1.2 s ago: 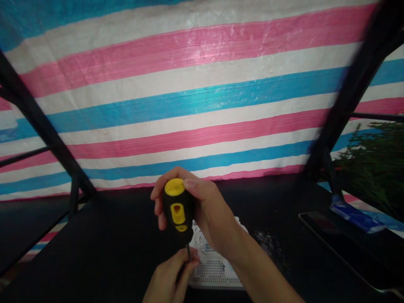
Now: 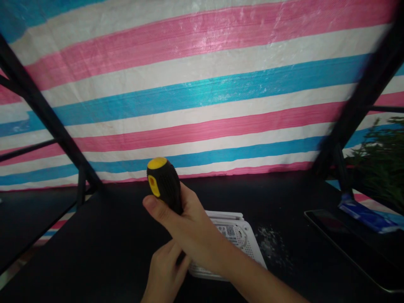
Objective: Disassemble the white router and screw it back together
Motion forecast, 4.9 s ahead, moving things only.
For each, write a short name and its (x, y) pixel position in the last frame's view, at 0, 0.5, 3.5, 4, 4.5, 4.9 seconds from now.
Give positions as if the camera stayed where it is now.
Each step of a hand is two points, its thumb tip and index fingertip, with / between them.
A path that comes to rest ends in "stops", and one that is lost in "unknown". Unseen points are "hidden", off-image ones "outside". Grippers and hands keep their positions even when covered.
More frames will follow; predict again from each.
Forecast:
black and yellow screwdriver: (170, 198) (181, 183) (390, 277) (304, 275) (280, 241) (280, 241)
white router: (227, 244) (227, 244) (227, 244) (227, 244) (227, 244) (210, 239)
left hand: (190, 251)/(195, 248) (196, 266)/(194, 248) (264, 247)/(249, 222) (265, 259)/(251, 226) (192, 228)/(192, 213) (205, 289)/(194, 214)
right hand: (142, 201)/(144, 197) (152, 192)/(155, 194) (387, 265)/(366, 252) (303, 263)/(283, 251) (260, 223)/(247, 212) (224, 211)/(227, 222)

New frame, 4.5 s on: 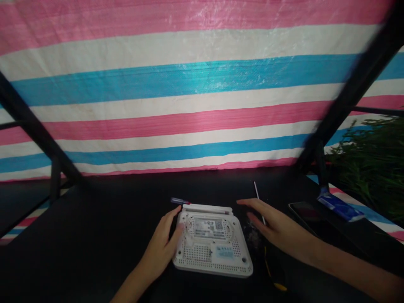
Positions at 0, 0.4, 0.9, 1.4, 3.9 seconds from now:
white router: (211, 241) (207, 237) (205, 232) (205, 239) (205, 243)
left hand: (181, 223)/(182, 207) (193, 283)/(183, 208) (186, 263)/(183, 224) (191, 284)/(181, 217) (187, 297)/(181, 221)
right hand: (249, 215)/(237, 205) (214, 204)/(217, 215) (210, 211)/(210, 208) (202, 213)/(206, 216) unknown

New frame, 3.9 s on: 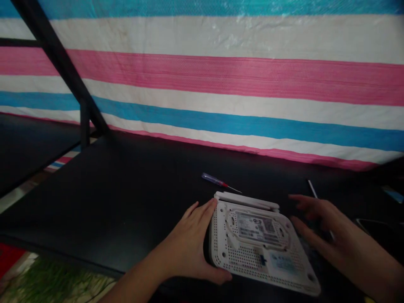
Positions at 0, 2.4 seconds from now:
black and yellow screwdriver: (317, 199) (331, 194)

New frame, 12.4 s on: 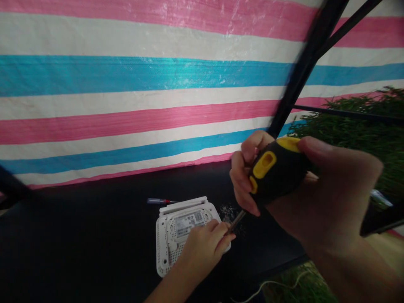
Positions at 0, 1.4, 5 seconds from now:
black and yellow screwdriver: (262, 189) (304, 168) hidden
left hand: (230, 236)/(230, 235) (225, 252)/(221, 219) (214, 197)/(214, 188)
right hand: (294, 132)/(249, 163) (402, 113)/(317, 142) unknown

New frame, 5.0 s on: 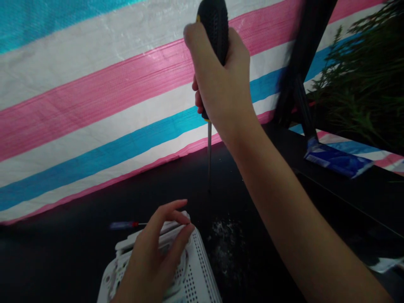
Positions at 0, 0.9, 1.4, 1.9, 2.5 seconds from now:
black and yellow screwdriver: hidden (249, 86) (252, 84) (255, 81) (243, 85)
left hand: (186, 221)/(185, 203) (207, 194)/(210, 187) (200, 185)/(198, 178) (186, 191)/(180, 182) (126, 213)/(122, 205)

